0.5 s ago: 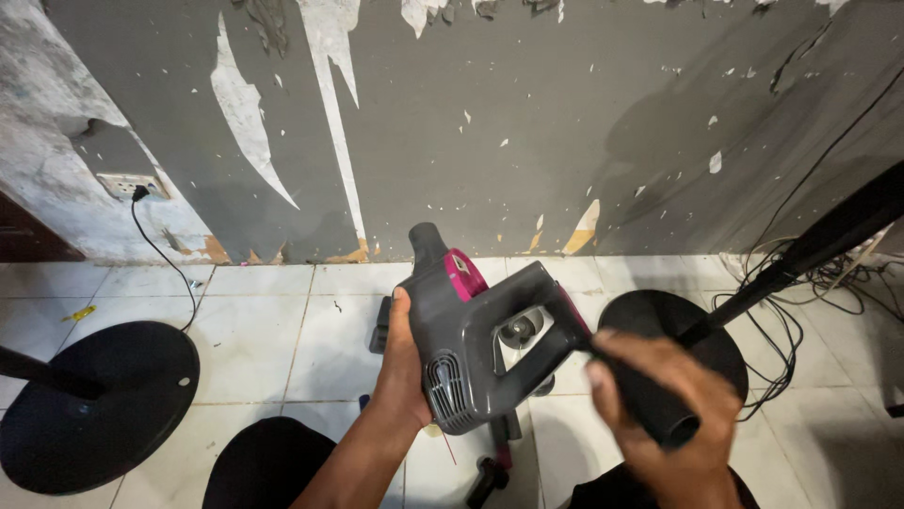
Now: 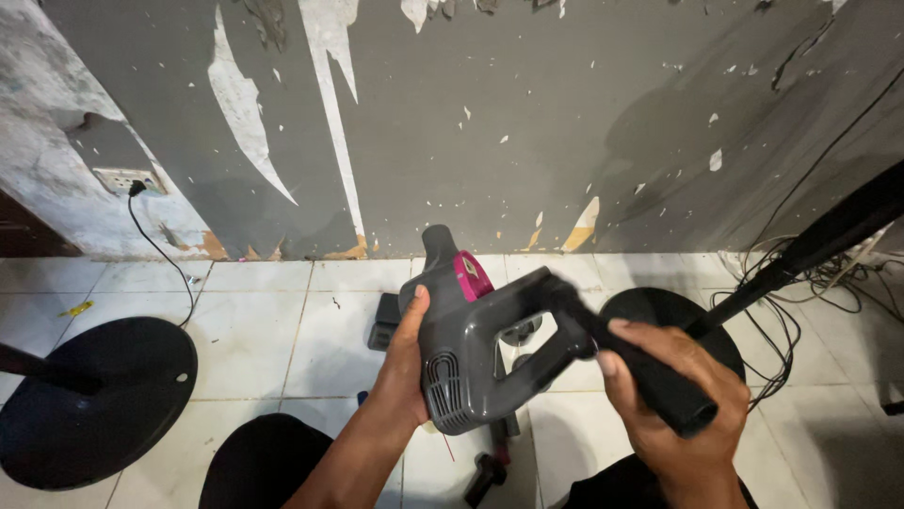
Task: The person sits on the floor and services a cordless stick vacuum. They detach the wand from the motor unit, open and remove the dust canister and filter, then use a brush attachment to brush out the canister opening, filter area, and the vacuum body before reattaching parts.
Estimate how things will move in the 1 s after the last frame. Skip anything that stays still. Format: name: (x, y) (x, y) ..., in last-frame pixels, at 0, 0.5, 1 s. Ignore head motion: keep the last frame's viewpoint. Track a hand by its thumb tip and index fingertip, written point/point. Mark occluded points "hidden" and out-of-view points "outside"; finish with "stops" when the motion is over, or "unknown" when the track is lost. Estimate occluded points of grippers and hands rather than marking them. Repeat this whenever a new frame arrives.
black brush attachment: (638, 365) (643, 342) (576, 369)
left hand: (422, 287)/(474, 304) (422, 286)/(472, 304) (434, 299)/(447, 280)
right hand: (589, 359)/(607, 330) (608, 352)/(633, 326) (552, 379)/(568, 351)

